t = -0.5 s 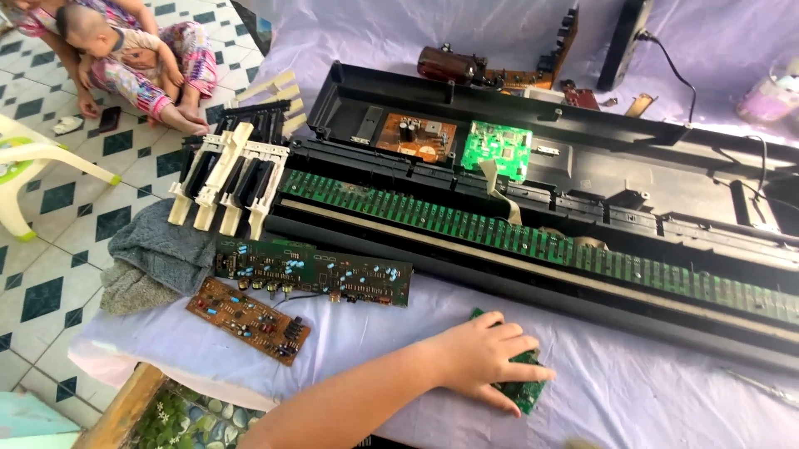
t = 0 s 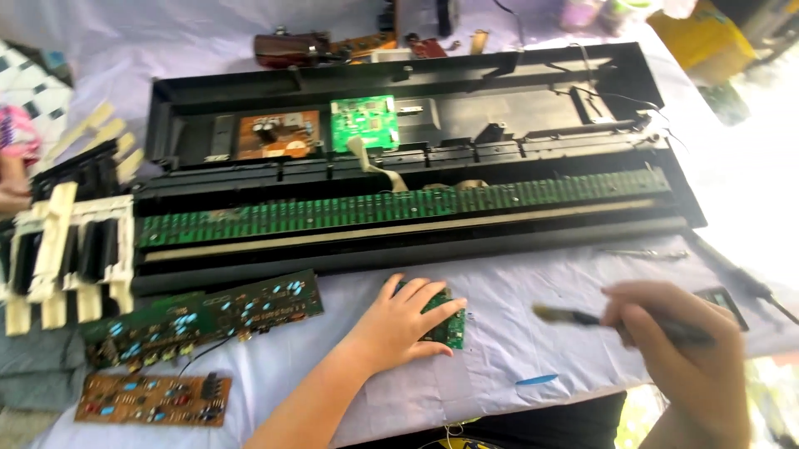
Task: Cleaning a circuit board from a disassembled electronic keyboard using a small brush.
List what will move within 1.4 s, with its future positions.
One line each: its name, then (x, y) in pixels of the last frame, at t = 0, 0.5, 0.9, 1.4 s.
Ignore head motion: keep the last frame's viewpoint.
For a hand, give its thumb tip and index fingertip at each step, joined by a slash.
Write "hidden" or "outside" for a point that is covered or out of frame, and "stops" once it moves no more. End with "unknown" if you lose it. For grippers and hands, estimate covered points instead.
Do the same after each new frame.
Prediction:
small paintbrush with blue handle: (612, 323) (734, 283) (752, 289) (778, 252)
left hand: (451, 353)/(461, 303) (456, 336)/(447, 287) (447, 339)/(441, 284) (451, 333)/(445, 289)
right hand: (633, 306)/(613, 301) (749, 312)/(743, 299) outside outside

